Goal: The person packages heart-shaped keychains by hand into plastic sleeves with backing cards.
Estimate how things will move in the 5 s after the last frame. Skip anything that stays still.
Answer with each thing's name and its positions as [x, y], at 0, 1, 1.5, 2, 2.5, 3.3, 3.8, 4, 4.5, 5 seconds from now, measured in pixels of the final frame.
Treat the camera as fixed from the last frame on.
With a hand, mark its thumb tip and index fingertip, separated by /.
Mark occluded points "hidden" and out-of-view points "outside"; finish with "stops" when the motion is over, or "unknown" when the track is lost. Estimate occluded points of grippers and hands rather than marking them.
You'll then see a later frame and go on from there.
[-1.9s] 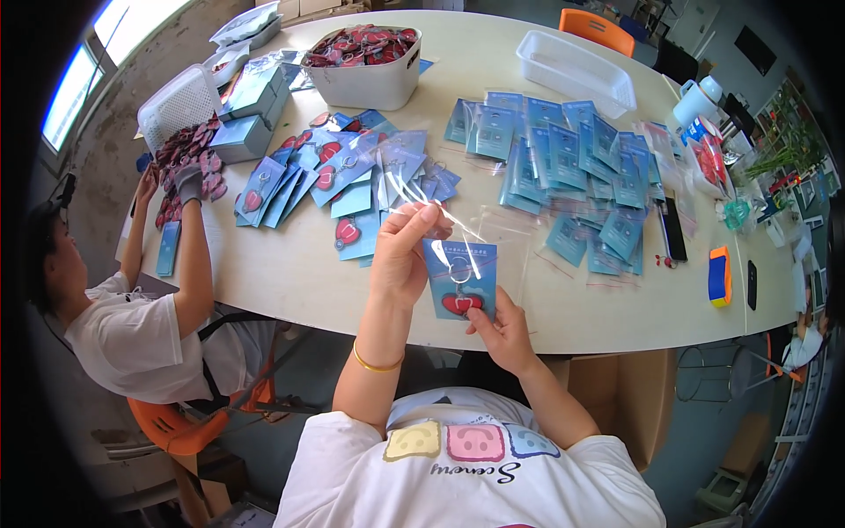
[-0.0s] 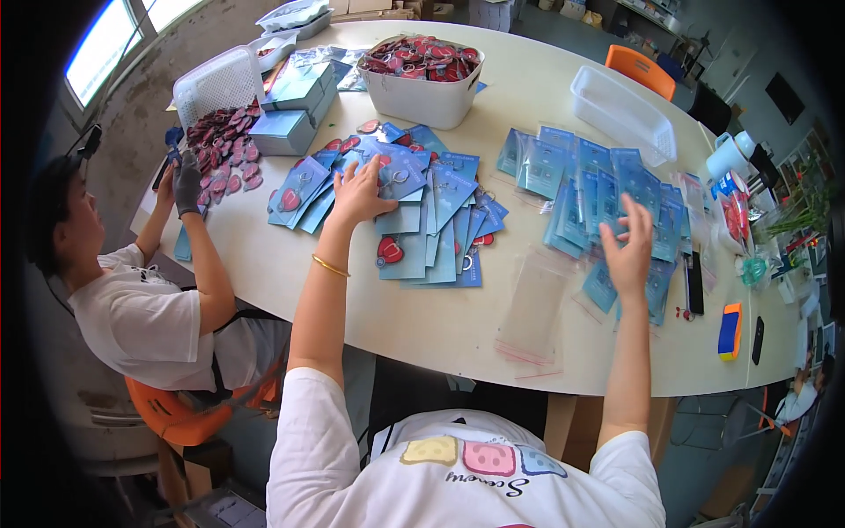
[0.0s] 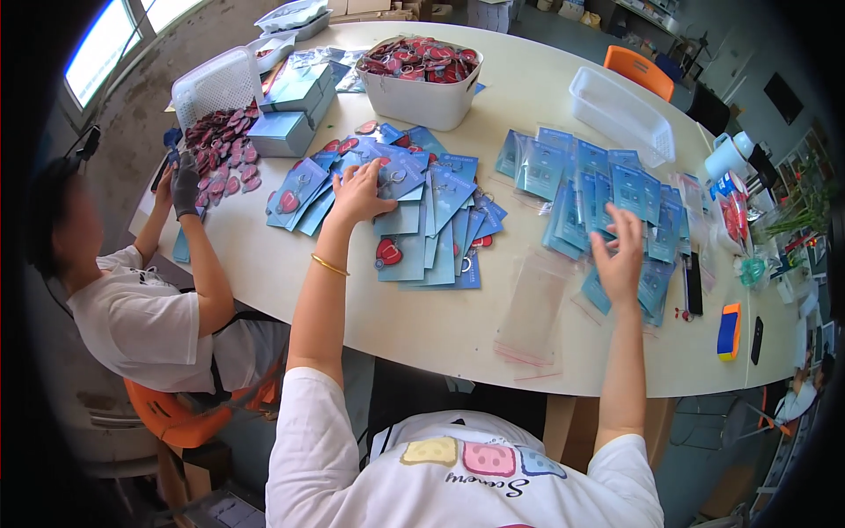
blue card with heart keychain: [397, 174] [495, 234] [577, 279] [576, 279] [500, 322] [519, 305] [507, 286] [527, 267] [509, 276] [626, 197]
clear plastic sleeve: hidden hidden [529, 298] [521, 286] [463, 228] [497, 254] [509, 286] [530, 282] [513, 284] [625, 201]
left hand: [390, 207]/[379, 158] [520, 261]/[485, 193] [530, 327]/[515, 283] [497, 288]/[497, 288] [447, 224]/[457, 218] [506, 267]/[512, 262] [506, 262]/[513, 263] [527, 298]/[530, 299] [512, 324]/[507, 310] [431, 280]/[421, 248]
right hand: [604, 232]/[615, 204] [486, 267]/[506, 239] [573, 296]/[580, 284] [575, 297]/[578, 288] [509, 346]/[510, 323] [529, 332]/[526, 303] [515, 348]/[515, 323] [521, 332]/[521, 322] [543, 293]/[532, 281] [527, 229]/[524, 220]

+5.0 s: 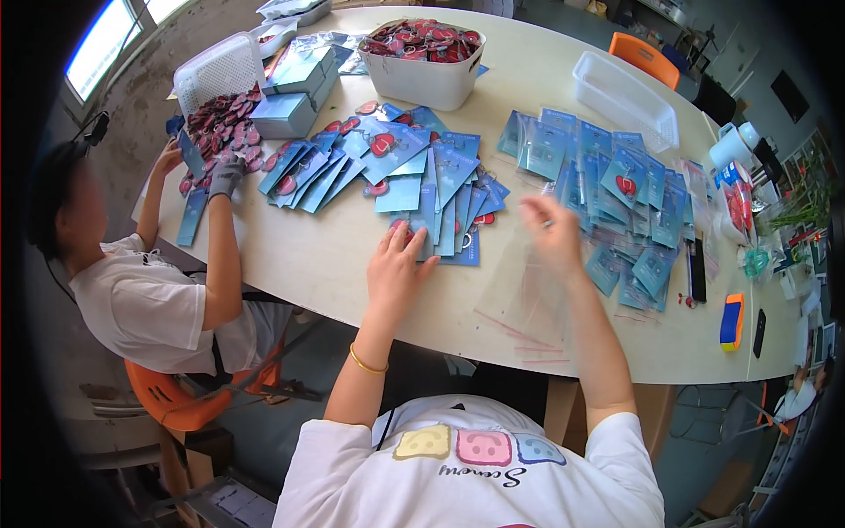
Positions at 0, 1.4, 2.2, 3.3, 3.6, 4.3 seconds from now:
blue card with heart keychain: [411, 235] [560, 281] [522, 288] [509, 273] [521, 251] [671, 198]
clear plastic sleeve: [508, 277] [520, 273] [475, 200] [506, 267] [521, 263] [671, 202]
left hand: [430, 260]/[420, 227] [508, 295]/[495, 279] [496, 245]/[501, 239] [500, 237]/[505, 241] [522, 278]/[528, 278] [374, 175]/[376, 162]
right hand: [526, 208]/[524, 199] [557, 300]/[562, 298] [521, 312]/[522, 300] [521, 329]/[519, 303] [532, 310]/[532, 293] [651, 200]/[661, 189]

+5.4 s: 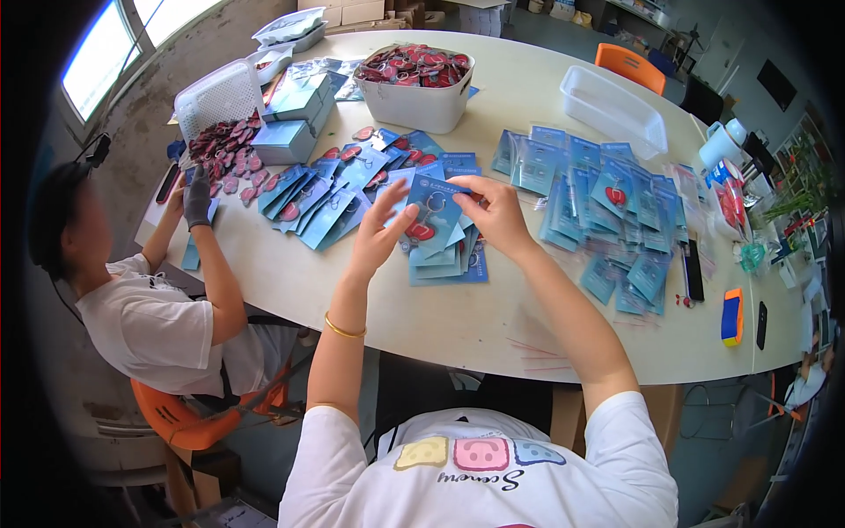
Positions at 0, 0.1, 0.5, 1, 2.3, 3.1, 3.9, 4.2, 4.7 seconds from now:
blue card with heart keychain: [433, 214] [451, 225] [579, 277] [579, 287] [515, 300] [513, 314] [513, 262] [510, 265] [648, 205]
clear plastic sleeve: hidden hidden [536, 301] [539, 308] [496, 225] [509, 239] [519, 273] [516, 277] [648, 211]
left hand: [413, 206]/[408, 187] [439, 223]/[447, 222] [513, 284]/[503, 280] [530, 306]/[519, 293] [482, 243]/[490, 241] [483, 253]/[483, 250] [519, 299]/[520, 287] [517, 295]/[517, 286] [416, 228]/[422, 191]
right hand: [458, 198]/[454, 182] [475, 203]/[473, 181] [569, 293]/[570, 282] [568, 298]/[567, 294] [517, 319]/[515, 302] [516, 337]/[511, 316] [527, 315]/[524, 309] [537, 311]/[535, 309] [644, 231]/[653, 219]

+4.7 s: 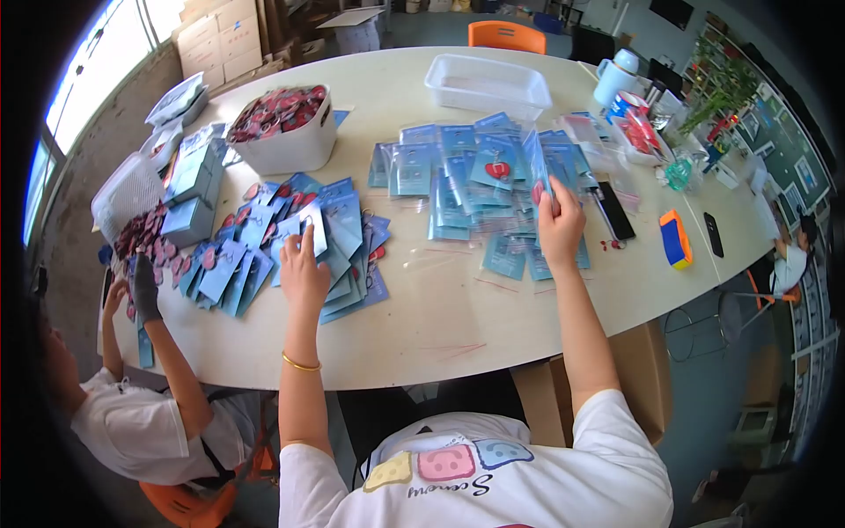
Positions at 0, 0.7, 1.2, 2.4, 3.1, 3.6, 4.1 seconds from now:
blue card with heart keychain: [313, 231] [368, 246] [408, 251] [457, 259] [454, 262] [474, 249] [489, 250]
clear plastic sleeve: hidden hidden hidden hidden hidden [448, 306] [433, 294]
left hand: [320, 263]/[313, 228] [383, 277]/[380, 258] [381, 261]/[380, 246] [441, 272]/[444, 274] [445, 305]/[425, 280] [460, 309]/[431, 273] [413, 290]/[411, 289]
right hand: [544, 196]/[550, 180] [397, 235]/[403, 250] [431, 250]/[421, 241] [477, 274]/[473, 265] [470, 274]/[463, 274] [488, 262]/[482, 256] [500, 267]/[491, 258]

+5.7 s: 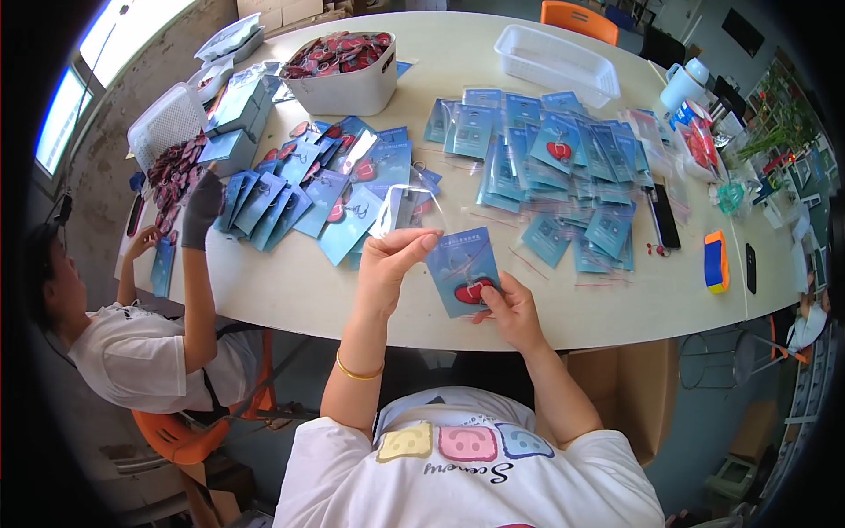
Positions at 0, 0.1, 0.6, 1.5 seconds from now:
blue card with heart keychain: [463, 272] [461, 276] [456, 262] [588, 158]
clear plastic sleeve: [407, 218] [407, 219] [451, 253] [588, 164]
left hand: [428, 235]/[434, 231] [433, 237]/[437, 233] [452, 251]/[455, 246] [453, 263]/[457, 275]
right hand: [488, 287]/[477, 279] [487, 293]/[475, 282] [484, 279]/[471, 268] [584, 180]/[586, 173]

